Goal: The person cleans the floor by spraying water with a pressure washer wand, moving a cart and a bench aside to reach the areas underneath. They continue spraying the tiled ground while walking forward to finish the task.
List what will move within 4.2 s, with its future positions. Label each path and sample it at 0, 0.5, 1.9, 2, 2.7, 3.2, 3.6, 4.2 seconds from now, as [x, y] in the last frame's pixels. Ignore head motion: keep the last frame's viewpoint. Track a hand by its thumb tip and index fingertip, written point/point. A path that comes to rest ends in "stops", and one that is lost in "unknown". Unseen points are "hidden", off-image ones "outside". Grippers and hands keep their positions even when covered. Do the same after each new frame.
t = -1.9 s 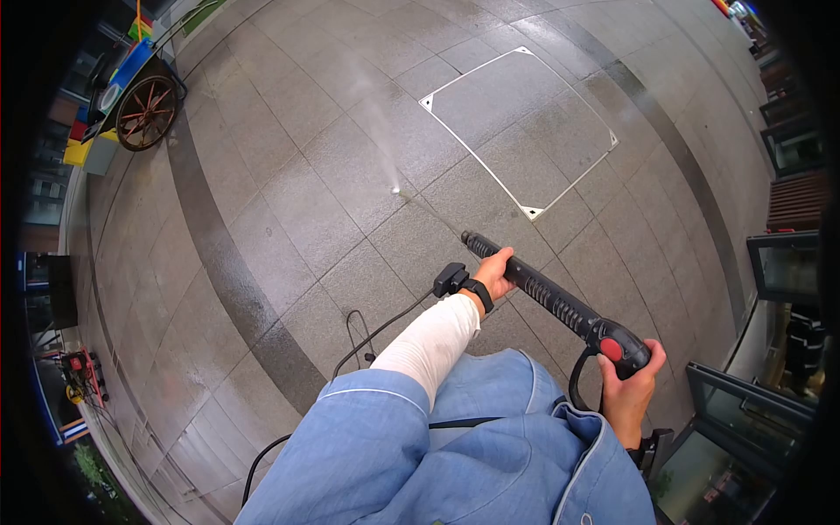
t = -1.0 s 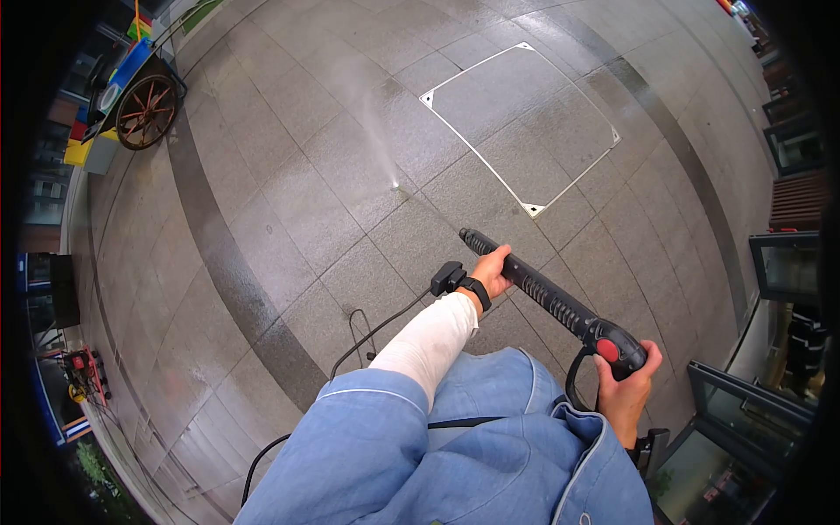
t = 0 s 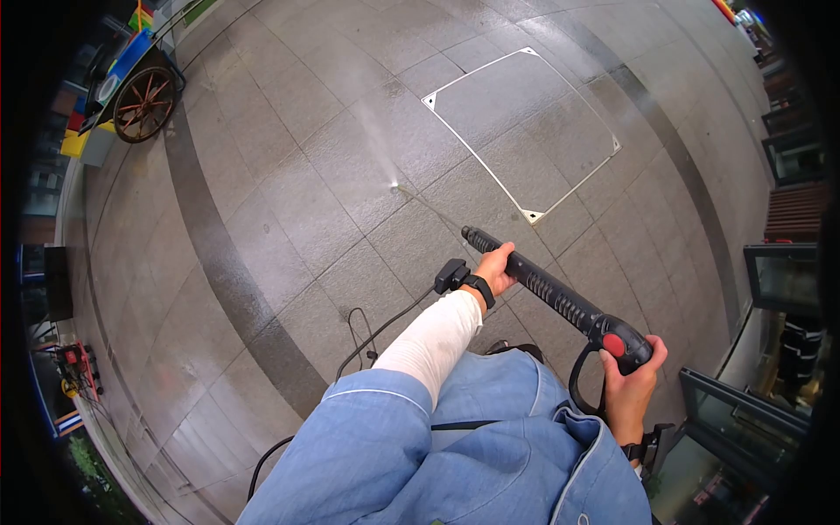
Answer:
right hand: [610, 354]/[652, 336] [614, 355]/[653, 336] [599, 350]/[641, 335] [599, 350]/[639, 335] [592, 350]/[629, 337] stops

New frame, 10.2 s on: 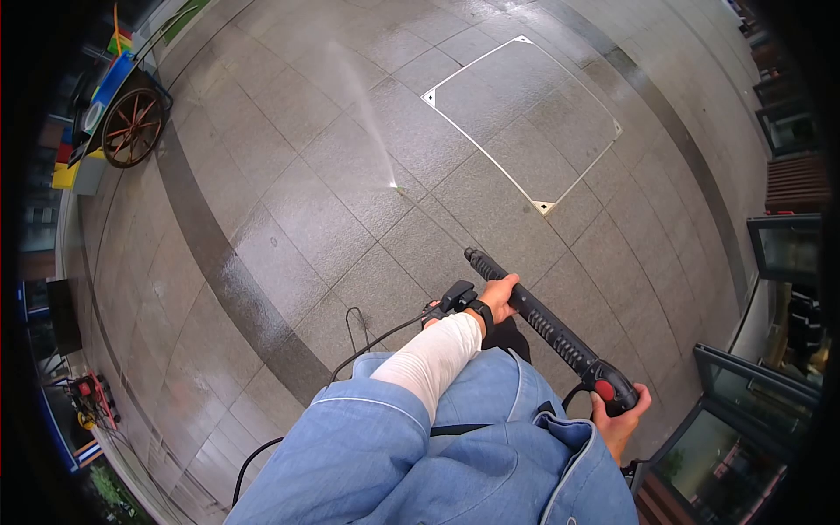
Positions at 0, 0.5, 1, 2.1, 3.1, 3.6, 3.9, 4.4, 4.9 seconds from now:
black pressure washer wand: [528, 304] [538, 313] [540, 313] [538, 313] [538, 311] [539, 309] [536, 308] [529, 314] [400, 300]
left hand: [515, 278]/[522, 280] [528, 286]/[525, 290] [527, 287]/[525, 287] [525, 284]/[529, 287] [526, 285]/[524, 287] [527, 280]/[527, 284] [525, 280]/[525, 283] [515, 284]/[516, 287] [390, 274]/[398, 279]

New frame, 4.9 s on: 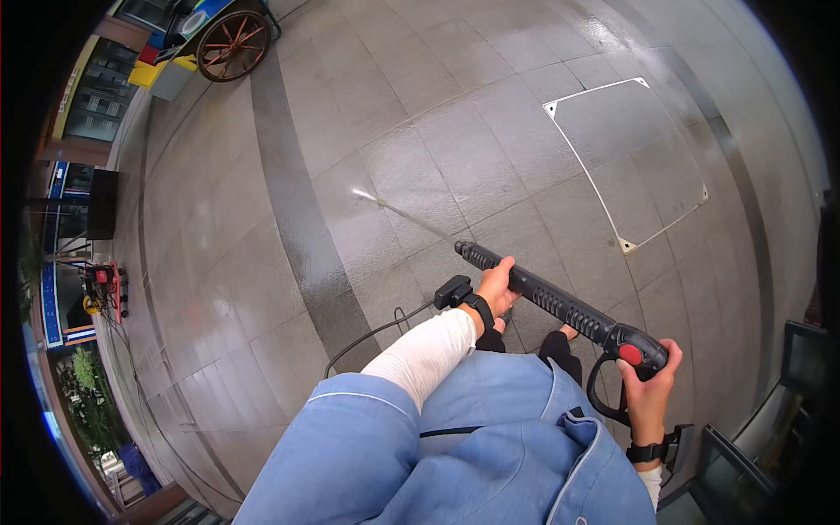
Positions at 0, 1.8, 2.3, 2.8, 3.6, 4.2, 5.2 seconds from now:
black pressure washer wand: [529, 285] hidden hidden [393, 425] [344, 332] [351, 335] [344, 335]

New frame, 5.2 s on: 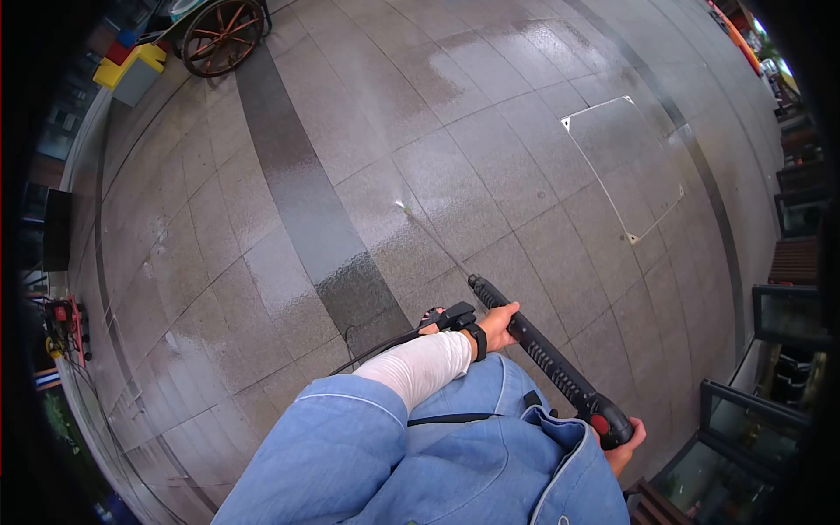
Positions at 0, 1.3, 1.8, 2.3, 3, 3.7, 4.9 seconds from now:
black pressure washer wand: [528, 335] hidden hidden [542, 326] [530, 330] [532, 330] [471, 368]

